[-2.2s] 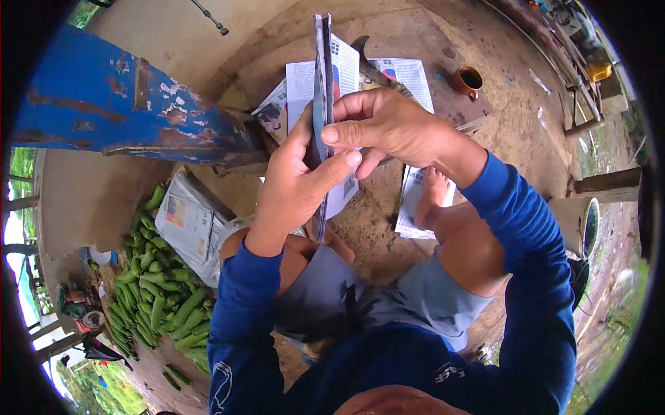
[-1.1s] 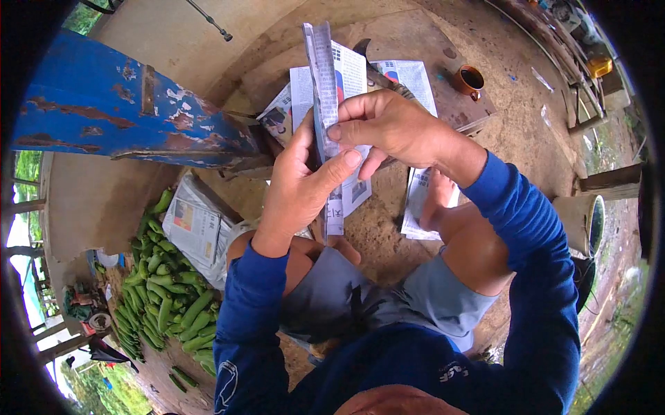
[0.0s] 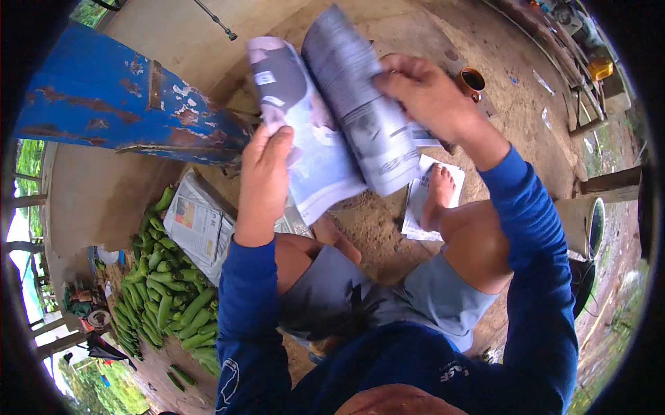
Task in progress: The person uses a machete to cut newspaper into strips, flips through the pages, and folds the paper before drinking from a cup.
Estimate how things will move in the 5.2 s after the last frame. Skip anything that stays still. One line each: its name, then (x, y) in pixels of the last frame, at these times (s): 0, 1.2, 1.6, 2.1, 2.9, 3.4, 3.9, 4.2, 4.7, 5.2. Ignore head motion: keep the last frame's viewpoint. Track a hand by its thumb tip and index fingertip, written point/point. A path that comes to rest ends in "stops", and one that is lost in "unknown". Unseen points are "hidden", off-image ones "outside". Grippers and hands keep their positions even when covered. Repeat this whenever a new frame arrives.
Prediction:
folded newspaper with blue advert: (330, 119) (309, 132) (307, 133) (310, 126) (292, 144) (295, 137) (329, 140) (327, 138) (326, 135) (320, 132)
left hand: (287, 129)/(295, 123) (252, 131)/(256, 125) (241, 130)/(244, 125) (248, 128)/(252, 121) (273, 122)/(278, 116) (298, 135)/(301, 121) (354, 162)/(338, 123) (350, 157)/(332, 126) (338, 153)/(322, 132) (320, 146)/(314, 125)
right hand: (378, 83)/(376, 83) (363, 119)/(367, 96) (356, 107)/(348, 111) (353, 105)/(357, 106) (331, 193)/(310, 149) (308, 161)/(315, 137) (333, 150)/(333, 149) (332, 148)/(332, 147) (333, 148)/(332, 144) (338, 183)/(325, 149)

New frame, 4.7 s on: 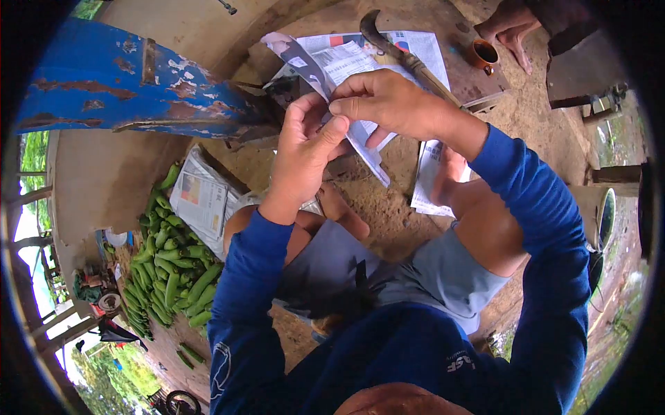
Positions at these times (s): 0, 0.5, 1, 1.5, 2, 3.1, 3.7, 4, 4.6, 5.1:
folded newspaper with blue advert: (327, 99) (321, 96) (327, 109) (336, 92) (320, 79) (304, 86) (261, 141) (289, 256) (258, 273) (250, 257)
left hand: (340, 116)/(325, 97) (321, 110)/(315, 89) (328, 119)/(318, 91) (272, 121)/(274, 91) (215, 126)/(204, 90) (217, 128)/(192, 88) (166, 210)/(138, 171) (186, 326)/(161, 284) (194, 338)/(168, 303) (200, 337)/(177, 309)
right hand: (334, 111)/(335, 109) (341, 148)/(327, 114) (346, 120)/(334, 110) (403, 53)/(404, 49) (441, 35)/(436, 37) (396, 61)/(384, 25) (359, 103)/(341, 72) (315, 240)/(278, 224) (310, 289)/(290, 270) (247, 204)/(219, 178)

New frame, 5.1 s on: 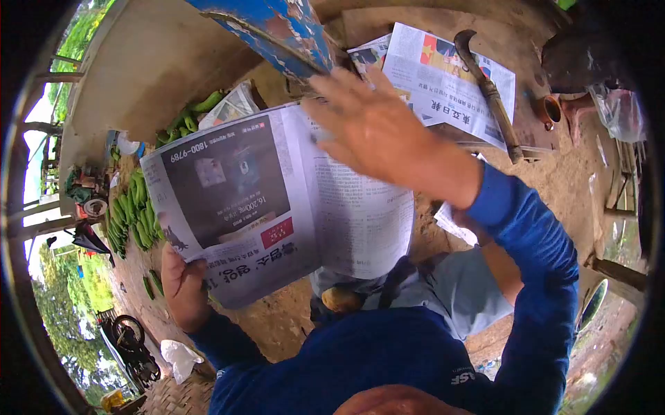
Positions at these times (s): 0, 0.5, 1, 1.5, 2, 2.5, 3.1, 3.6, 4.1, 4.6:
folded newspaper with blue advert: (291, 197) (298, 188) (300, 185) (313, 217) (296, 202) (306, 209) (303, 149) (305, 62) (516, 91) (492, 76)
left hand: (198, 267)/(184, 226) (204, 257)/(196, 221) (211, 221)/(199, 196) (287, 176)/(277, 134) (257, 160)/(256, 142) (280, 172)/(279, 136) (200, 125)/(206, 90) unknown
right hand: (327, 139)/(313, 99) (328, 120)/(320, 100) (333, 126)/(341, 118) (315, 163)/(305, 149) (319, 138)/(327, 127) (300, 153)/(319, 133) (413, 76)/outside unknown

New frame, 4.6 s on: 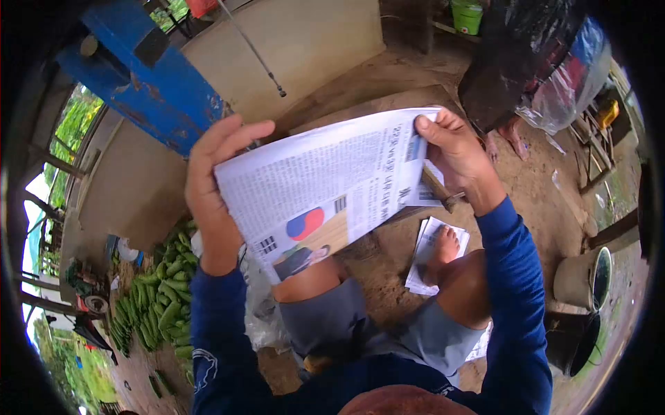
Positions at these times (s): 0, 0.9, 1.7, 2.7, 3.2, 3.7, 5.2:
folded newspaper with blue advert: (317, 187) (326, 168) (281, 249) (279, 248) (264, 272) (280, 299) (277, 280)
curved machete with wooden handle: hidden hidden (414, 154) (404, 251) (386, 273) (398, 270) (417, 271)
left hand: (263, 159)/(244, 127) (271, 219)/(268, 207) (261, 277)/(261, 271) (269, 278)/(271, 272) (280, 315)/(275, 305) (301, 281)/(298, 272) (320, 306)/(273, 265)
right hand: (421, 119)/(413, 120) (398, 99)/(380, 105) (417, 166)/(417, 151) (445, 235)/(415, 213) (420, 259)/(394, 240) (422, 259)/(402, 239) (422, 269)/(414, 230)

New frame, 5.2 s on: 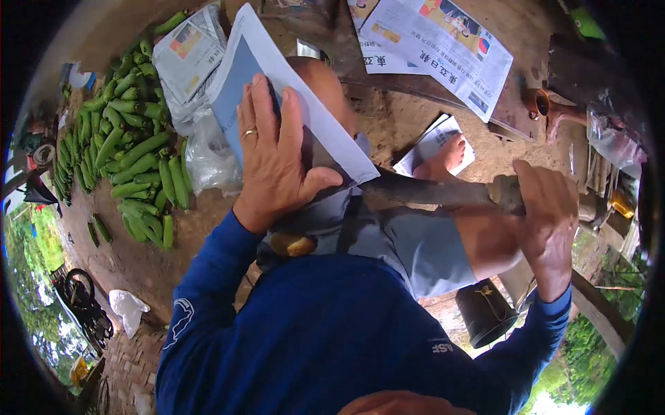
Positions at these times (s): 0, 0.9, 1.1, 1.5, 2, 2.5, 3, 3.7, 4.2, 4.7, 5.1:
folded newspaper with blue advert: (286, 114) (317, 116) (326, 114) (308, 113) (285, 108) (275, 104) (272, 112) (274, 118) (248, 119) (172, 103) (138, 127)
curved machete with wooden handle: (478, 194) (493, 207) (493, 207) (483, 208) (465, 189) (459, 180) (464, 172) (461, 135) (454, 114) (464, 54) (450, 44)
left hand: (344, 182)/(288, 87) (376, 210)/(348, 112) (371, 204)/(344, 106) (243, 104)/(267, 102) (242, 113)/(246, 98) (238, 114)/(235, 101) (238, 109)/(238, 94) (230, 114)/(230, 92) (211, 113)/(215, 88) (142, 113)/(146, 106) (126, 155)/(129, 147)
right hand: (504, 208)/(523, 158) (513, 228)/(538, 179) (514, 231)/(538, 185) (499, 235)/(525, 188) (482, 210)/(504, 167) (487, 202)/(503, 162) (491, 195)/(505, 152) (492, 165)/(503, 120) (498, 144)/(508, 104) (469, 83)/(483, 70) (448, 59)/(461, 57)

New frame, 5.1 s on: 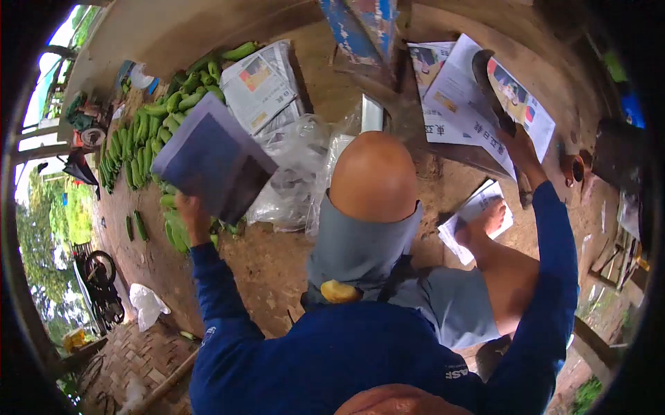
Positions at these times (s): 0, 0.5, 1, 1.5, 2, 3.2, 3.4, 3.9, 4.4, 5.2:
folded newspaper with blue advert: (213, 158) (229, 89) (264, 96) (271, 90) stops
curved machete with wooden handle: (501, 116) (495, 122) (496, 125) (545, 124) (558, 131) stops
brown ceramic cup: (572, 168) (572, 168) (572, 168) (572, 168) (572, 168) (575, 171) (577, 171) (590, 174) (588, 183) (503, 263)
left hand: (195, 179)/(198, 172) (221, 95)/(221, 96) (260, 129)/(257, 124) (333, 176)/(327, 143) (380, 174)/(368, 139) (366, 175)/(365, 143) (372, 174)/(370, 143) (385, 176)/(380, 143) (470, 224)/(487, 191) (432, 215)/(445, 188)
right hand: (498, 132)/(509, 128) (494, 140)/(507, 130) (492, 143)/(505, 128) (535, 128)/(544, 133) (552, 132)/(559, 132) (574, 180)/(567, 178) (578, 181)/(569, 178) (590, 191)/(581, 189) (601, 221)/(581, 228) (523, 314)/(524, 271)

